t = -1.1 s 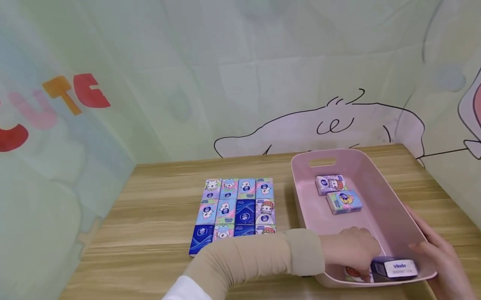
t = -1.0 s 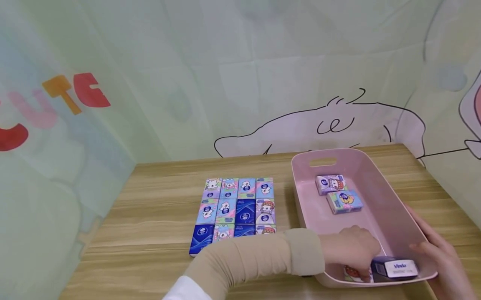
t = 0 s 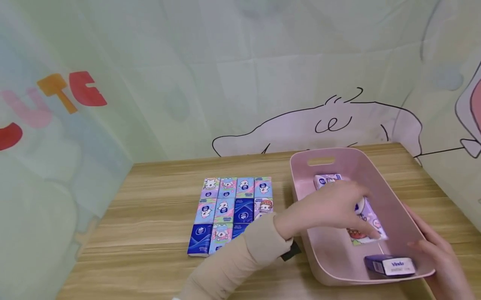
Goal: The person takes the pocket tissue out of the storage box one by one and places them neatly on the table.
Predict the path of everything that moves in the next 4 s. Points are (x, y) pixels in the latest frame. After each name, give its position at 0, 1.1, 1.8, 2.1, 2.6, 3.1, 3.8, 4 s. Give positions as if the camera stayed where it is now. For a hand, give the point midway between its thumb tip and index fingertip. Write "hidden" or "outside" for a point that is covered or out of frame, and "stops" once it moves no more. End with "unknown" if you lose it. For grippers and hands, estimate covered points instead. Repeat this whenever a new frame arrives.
purple cartoon tissue pack: (364, 223) (280, 280) (272, 282) (272, 281) (270, 278) (269, 279) (265, 282) (265, 282)
left hand: (361, 220) (280, 273) (270, 279) (269, 277) (266, 277) (271, 264) (328, 234) (354, 238)

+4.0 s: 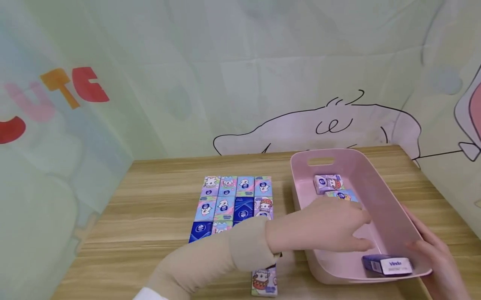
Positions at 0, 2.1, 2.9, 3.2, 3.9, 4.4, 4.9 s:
dark blue tissue pack: (388, 265) (386, 257) (360, 230) (336, 229) (273, 244) (234, 260) (240, 274)
left hand: (353, 237) (366, 257) (350, 230) (327, 227) (266, 241) (231, 257) (236, 269)

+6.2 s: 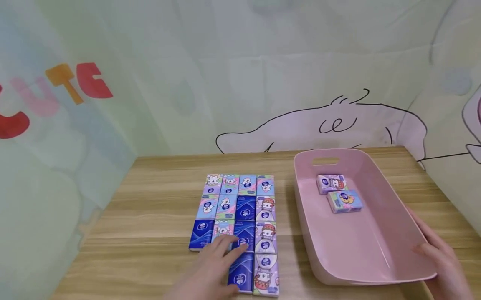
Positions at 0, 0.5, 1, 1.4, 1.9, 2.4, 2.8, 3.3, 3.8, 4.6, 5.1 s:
light blue cartoon tissue pack: (344, 201) (344, 201) (344, 201) (344, 201) (344, 201) (349, 205) (348, 207) (353, 224) (359, 213) (303, 205) (254, 227)
left hand: (239, 264) (269, 223) (320, 190) (337, 180) (339, 193) (346, 195) (345, 198) (346, 216) (344, 210) (295, 202) (249, 226)

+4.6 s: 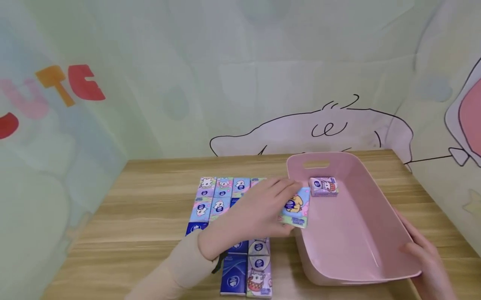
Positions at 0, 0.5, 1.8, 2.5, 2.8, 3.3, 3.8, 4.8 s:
light blue cartoon tissue pack: (295, 207) (247, 229) (210, 270) stops
left hand: (288, 204) (243, 228) (207, 266) (209, 268) (209, 268) (212, 261) (237, 224) (306, 166)

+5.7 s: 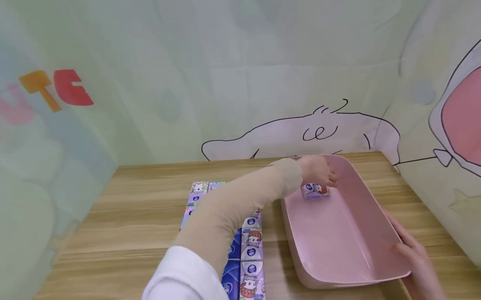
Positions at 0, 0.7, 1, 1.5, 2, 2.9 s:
purple cartoon tissue pack: (316, 190) (317, 192) (317, 192) (319, 192) (314, 184) (245, 209)
left hand: (319, 180) (315, 187) (315, 187) (312, 190) (306, 184) (243, 206)

